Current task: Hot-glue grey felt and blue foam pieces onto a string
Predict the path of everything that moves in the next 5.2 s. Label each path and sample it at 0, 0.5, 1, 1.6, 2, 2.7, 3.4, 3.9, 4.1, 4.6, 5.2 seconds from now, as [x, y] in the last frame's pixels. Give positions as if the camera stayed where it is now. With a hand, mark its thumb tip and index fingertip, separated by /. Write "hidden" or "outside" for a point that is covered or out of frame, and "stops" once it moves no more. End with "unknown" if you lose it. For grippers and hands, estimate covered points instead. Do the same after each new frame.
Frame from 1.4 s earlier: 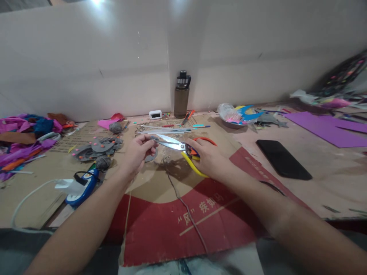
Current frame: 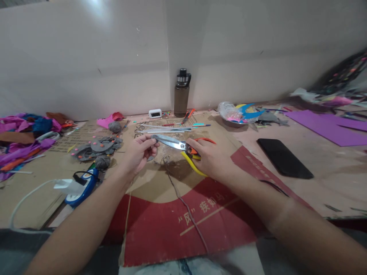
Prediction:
small grey felt piece: [155, 139] [156, 139] [156, 139] [156, 139] [156, 138] [156, 138] [160, 143] stops
left hand: [157, 141]/[156, 141] [157, 141]/[156, 142] [158, 141]/[157, 142] [158, 142]/[158, 141] [158, 142]/[158, 142] [158, 141]/[157, 141] [163, 147]/[164, 144] stops

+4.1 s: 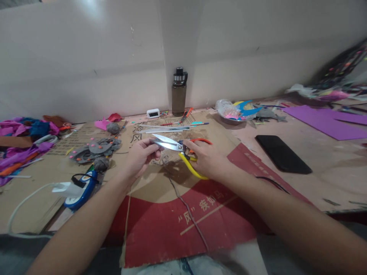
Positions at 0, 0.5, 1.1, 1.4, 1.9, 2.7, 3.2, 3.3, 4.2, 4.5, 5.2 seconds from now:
scissors with yellow and orange handles: [182, 148] [183, 147] [183, 147] [183, 147] [185, 144] [184, 147] [184, 147] [184, 147] [184, 146] [183, 147] [190, 140]
small grey felt piece: [158, 144] [157, 142] [157, 142] [158, 142] [155, 138] [150, 137] [150, 137] [150, 137] [156, 141] stops
left hand: [161, 147]/[161, 146] [161, 147]/[162, 144] [161, 148]/[161, 146] [161, 146]/[161, 144] [157, 141]/[158, 139] [151, 138]/[152, 135] [153, 139]/[151, 138] [154, 140]/[150, 140] [162, 145]/[157, 142] [162, 145]/[157, 141] [159, 144]/[160, 138]

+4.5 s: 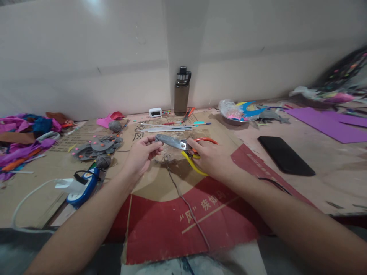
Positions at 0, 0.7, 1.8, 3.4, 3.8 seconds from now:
scissors with yellow and orange handles: [185, 146] [193, 139] [185, 141] [196, 134] [211, 127]
small grey felt piece: [159, 139] [159, 139] [166, 141] [158, 139] [152, 136]
left hand: [164, 143]/[159, 140] [162, 142]/[163, 137] [167, 145]/[164, 141] [158, 143]/[155, 139] [151, 138]/[150, 135]
right hand: [190, 152]/[188, 142] [186, 148]/[187, 142] [186, 154]/[183, 139] [200, 144]/[195, 132] [213, 132]/[213, 125]

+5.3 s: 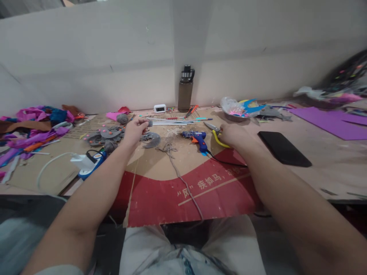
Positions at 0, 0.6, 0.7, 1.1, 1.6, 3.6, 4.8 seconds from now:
scissors with yellow and orange handles: [217, 133] [216, 136] hidden hidden hidden [225, 135] [225, 135]
small grey felt piece: [150, 123] [146, 128] [149, 131] [148, 136] [133, 124] hidden hidden
left hand: [149, 123]/[149, 122] [146, 129]/[145, 128] [150, 132]/[150, 131] [148, 136]/[148, 134] [135, 125]/[134, 121] [151, 135]/[147, 134] [142, 131]/[144, 132]
right hand: [220, 134]/[221, 132] [210, 125]/[213, 126] [206, 127]/[206, 127] [198, 130]/[197, 132] [198, 126]/[193, 127] [192, 133]/[196, 144] [190, 137]/[194, 145]

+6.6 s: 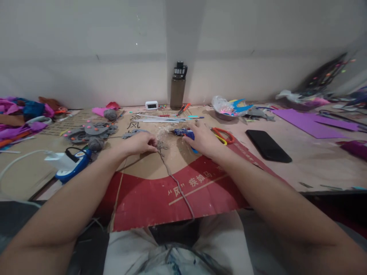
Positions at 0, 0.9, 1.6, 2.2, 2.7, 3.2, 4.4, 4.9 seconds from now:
grey string: [170, 175] [163, 127] [104, 113] [103, 110] [97, 108] [97, 111] [89, 108] [98, 108]
left hand: [157, 150]/[153, 150] [133, 111]/[128, 114] [84, 93]/[83, 100] [89, 93]/[85, 94] [92, 93]/[89, 95] [91, 93]/[87, 94] [91, 93]/[85, 93] [98, 96]/[91, 95]
right hand: [184, 137]/[186, 131] [178, 126]/[173, 135] [160, 181]/[150, 169] [157, 175]/[144, 172] [144, 181]/[135, 173] [140, 215]/[128, 187] [166, 135]/[165, 137] [153, 168]/[162, 167]

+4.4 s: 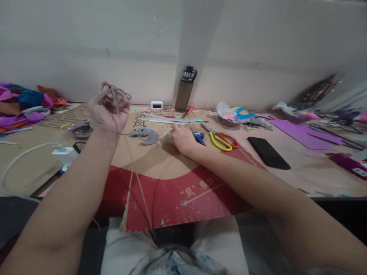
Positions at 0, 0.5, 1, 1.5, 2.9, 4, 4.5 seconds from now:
grey string: [118, 102] [123, 103] [128, 105] [131, 111] [136, 110] [138, 114] [139, 115]
blue hot glue gun: [197, 137] [197, 137] [197, 137] [197, 137] [197, 137] [195, 130] [181, 123]
bunch of white glue sticks: [166, 120] [166, 120] [166, 120] [163, 119] [168, 113] [172, 110] [172, 110]
left hand: [109, 86]/[104, 86] [114, 91]/[109, 88] [121, 94]/[116, 92] [127, 97]/[122, 100] [134, 104]/[131, 100] stops
right hand: [174, 135]/[172, 137] [165, 168]/[171, 167] [194, 141]/[198, 134] [179, 124]/[181, 118] [180, 117]/[180, 114] [203, 133]/[198, 131] [185, 126]/[185, 121]

